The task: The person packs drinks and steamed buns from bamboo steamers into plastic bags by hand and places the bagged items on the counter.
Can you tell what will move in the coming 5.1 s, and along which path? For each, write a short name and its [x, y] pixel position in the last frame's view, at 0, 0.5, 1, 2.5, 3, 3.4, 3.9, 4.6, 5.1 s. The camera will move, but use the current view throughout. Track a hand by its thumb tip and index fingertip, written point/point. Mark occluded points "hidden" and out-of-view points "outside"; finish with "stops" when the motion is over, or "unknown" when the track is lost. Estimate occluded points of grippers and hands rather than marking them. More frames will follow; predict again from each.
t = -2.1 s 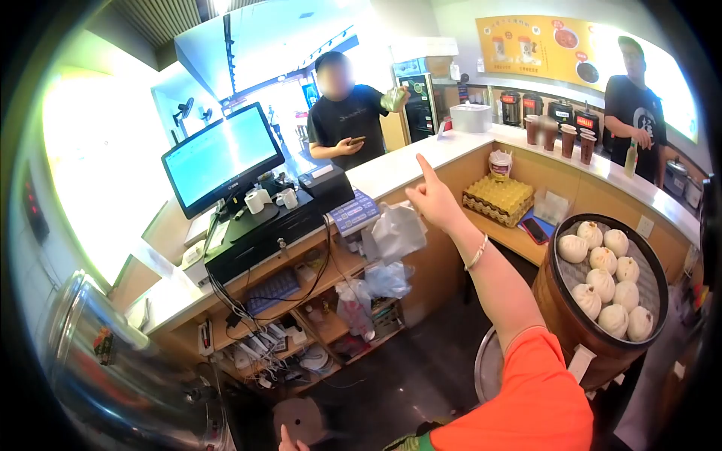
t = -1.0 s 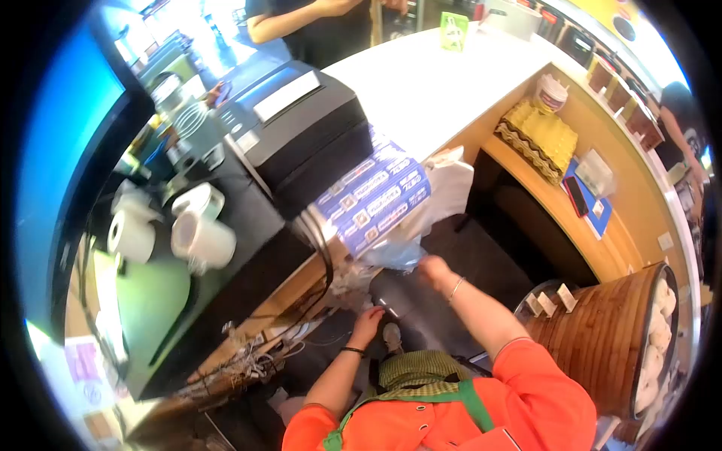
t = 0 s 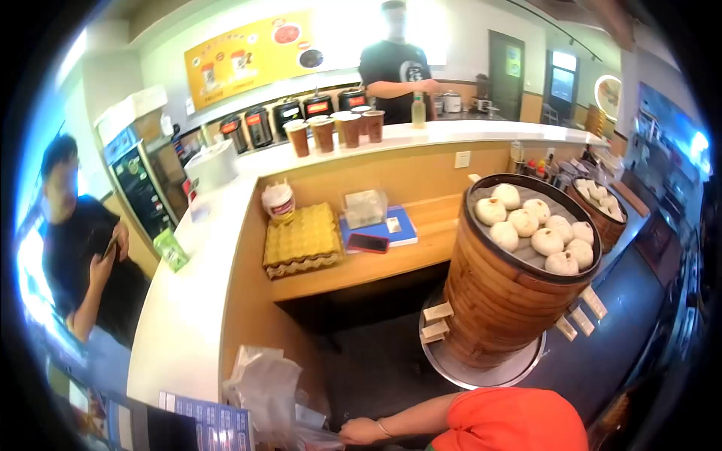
clear plastic bag: [346, 443] [412, 434] [480, 403] [561, 385] [604, 311] [637, 296] [652, 247] [614, 213] [612, 199]
white steamed bun: hidden hidden hidden hidden hidden [618, 217] [618, 217] [620, 216] [616, 199]
white steamed bun: hidden hidden hidden hidden hidden [618, 210] [618, 210] [619, 206] [614, 193]
left hand: [325, 444]/[322, 438] [413, 433]/[417, 429] [474, 395]/[470, 395] [543, 388]/[543, 393] [618, 336]/[615, 334] [645, 310]/[644, 308] [651, 250]/[649, 249] [619, 221]/[617, 212] [620, 201]/[614, 188]
right hand: [345, 442]/[350, 439] [427, 425]/[423, 427] [513, 391]/[511, 399] [594, 352]/[595, 371] [619, 308]/[618, 300] [642, 296]/[635, 287] [653, 255]/[652, 242] [621, 213]/[616, 205] [615, 201]/[608, 194]

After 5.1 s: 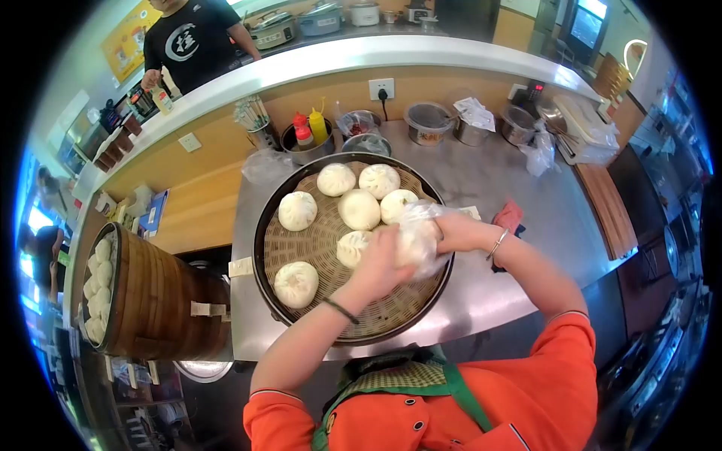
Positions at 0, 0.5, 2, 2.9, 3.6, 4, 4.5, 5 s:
clear plastic bag: [420, 239] [414, 262] [396, 223] [476, 272] [476, 272] hidden hidden hidden
white steamed bun: [415, 253] [411, 278] [410, 244] [477, 280] [477, 280] hidden hidden hidden
white steamed bun: [422, 232] [419, 250] [403, 216] [492, 264] [492, 264] hidden hidden hidden
left hand: [406, 270]/[395, 225] [412, 290]/[399, 238] [325, 201]/[326, 207] [461, 293]/[462, 296] [463, 318]/[459, 304] outside unknown
right hand: [431, 250]/[421, 219] [433, 262]/[417, 232] [447, 170]/[426, 142] [483, 229]/[471, 217] [524, 234]/[519, 220] [506, 189]/[502, 171] [183, 278]/[164, 264] [115, 243]/[115, 224]

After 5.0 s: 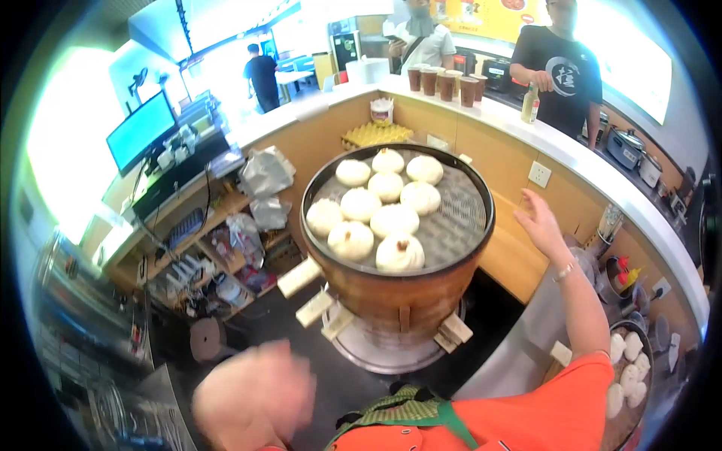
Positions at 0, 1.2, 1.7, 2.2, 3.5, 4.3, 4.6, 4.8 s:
clear plastic bag: hidden hidden hidden hidden hidden [249, 213] [226, 235] [225, 251]
bamboo steamer tray of buns: [397, 214] [380, 215] [377, 213] [382, 217] [401, 208] stops
white steamed bun: [388, 162] [393, 153] [388, 154] [394, 158] hidden hidden [414, 159] [414, 159]
left hand: [275, 409]/[266, 373] [296, 244]/[291, 233] [295, 238]/[291, 232] [298, 241]/[294, 234] [211, 244]/[212, 246] [241, 222]/[246, 222] [224, 229]/[225, 232] [222, 242]/[224, 245]
right hand: [518, 214]/[524, 196] [481, 247]/[485, 234] [482, 244]/[483, 229] [481, 241]/[483, 225] [275, 214]/[277, 217] [247, 223]/[253, 213] [231, 240]/[235, 235] [235, 263]/[240, 260]

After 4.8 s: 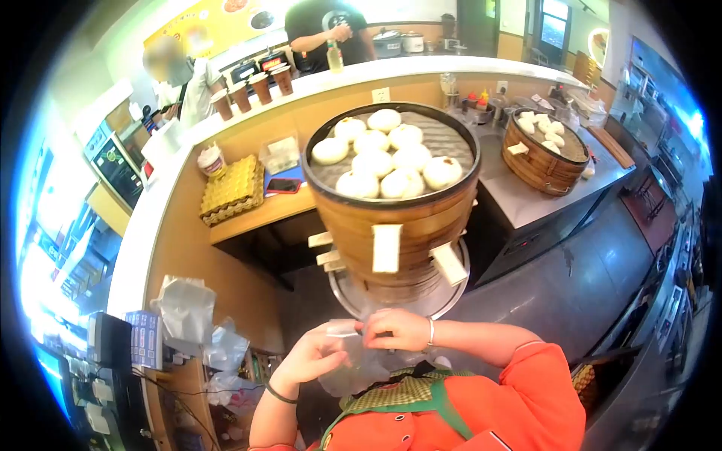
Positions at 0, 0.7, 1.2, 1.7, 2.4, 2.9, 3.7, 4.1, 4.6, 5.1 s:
clear plastic bag: [355, 361] [509, 258] [481, 224] [305, 121] [323, 121] [487, 111] [520, 197] stops
white steamed bun: [350, 127] [350, 127] [350, 127] [348, 135] [355, 130] [489, 133] [530, 189] [523, 183] stops
left hand: [346, 356]/[351, 355] [503, 248]/[503, 253] [495, 222]/[494, 215] [470, 177]/[458, 150] [466, 207]/[443, 180] [530, 204]/[517, 197] [534, 163]/[531, 163] [538, 170]/[530, 161] [525, 166]/[521, 151] [384, 239]/[374, 238]
right hand: [376, 351]/[371, 343] [549, 219]/[554, 223] [505, 177]/[505, 178] [338, 118]/[343, 126] [362, 126]/[349, 127] [479, 125]/[461, 125] [541, 184]/[533, 190] [545, 191]/[543, 188] [551, 157]/[547, 142] [441, 120]/[431, 121]

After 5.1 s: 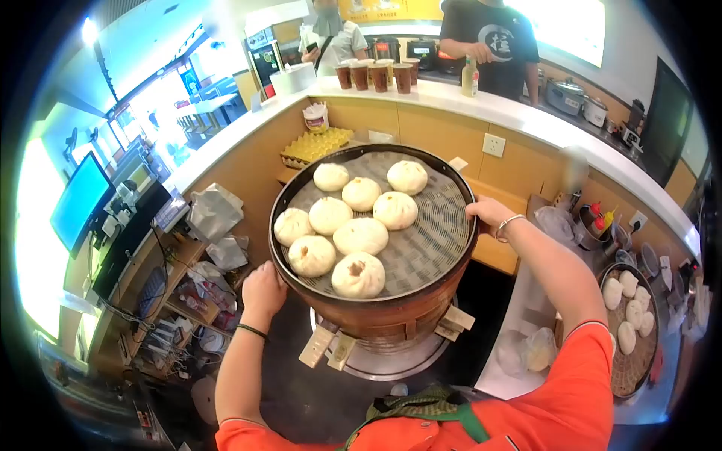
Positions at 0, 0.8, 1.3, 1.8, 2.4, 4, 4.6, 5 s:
bamboo steamer tray of buns: [373, 225] [629, 312] [622, 323] [629, 325] [638, 321] [638, 321] [639, 330] [627, 323]
left hand: [281, 281]/[271, 273] [581, 280]/[582, 274] [604, 304]/[604, 294] [587, 308]/[600, 289] [413, 335]/[413, 316] [533, 388]/[548, 367] [579, 300]/[589, 280] [569, 347]/[572, 323]
right hand: [467, 216]/[462, 208] [661, 366]/[663, 352] [654, 376]/[653, 372] [660, 379]/[658, 371] [631, 380]/[640, 371] outside/[571, 444] [643, 407]/[652, 395] [631, 411]/[634, 403]

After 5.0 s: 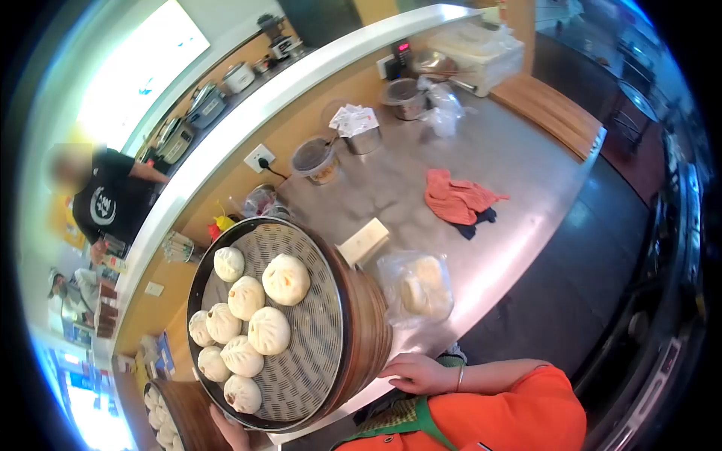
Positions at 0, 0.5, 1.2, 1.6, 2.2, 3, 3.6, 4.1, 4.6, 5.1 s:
clear plastic bag: [255, 415] [255, 415] [255, 415] [255, 415] [255, 415] [255, 415] [255, 415] [248, 415] [238, 417] [248, 410]
crumpled clear plastic bag: hidden hidden hidden [213, 285] [139, 441] outside [133, 443] outside [235, 415] outside
white steamed bun: [269, 406] [269, 406] [269, 406] [269, 406] [269, 406] [269, 406] [269, 406] [269, 406] [246, 407] [250, 405]
white steamed bun: [167, 431] [167, 431] [167, 431] [167, 431] [167, 431] [166, 434] [146, 431] [266, 438] [267, 396] [269, 401]
left hand: [234, 413]/[214, 403] outside outside outside outside/[159, 448] outside outside [238, 419]/[235, 412] [223, 417]/[225, 416] [251, 410]/[243, 403]
right hand: [393, 385]/[383, 376] [371, 421]/[371, 417] [169, 384]/[164, 373] [219, 280]/[219, 270] [165, 436]/[162, 435] [160, 449]/[154, 438] [140, 428]/[145, 426] outside/[240, 443] [246, 405]/[244, 393] [279, 448]/[274, 441]

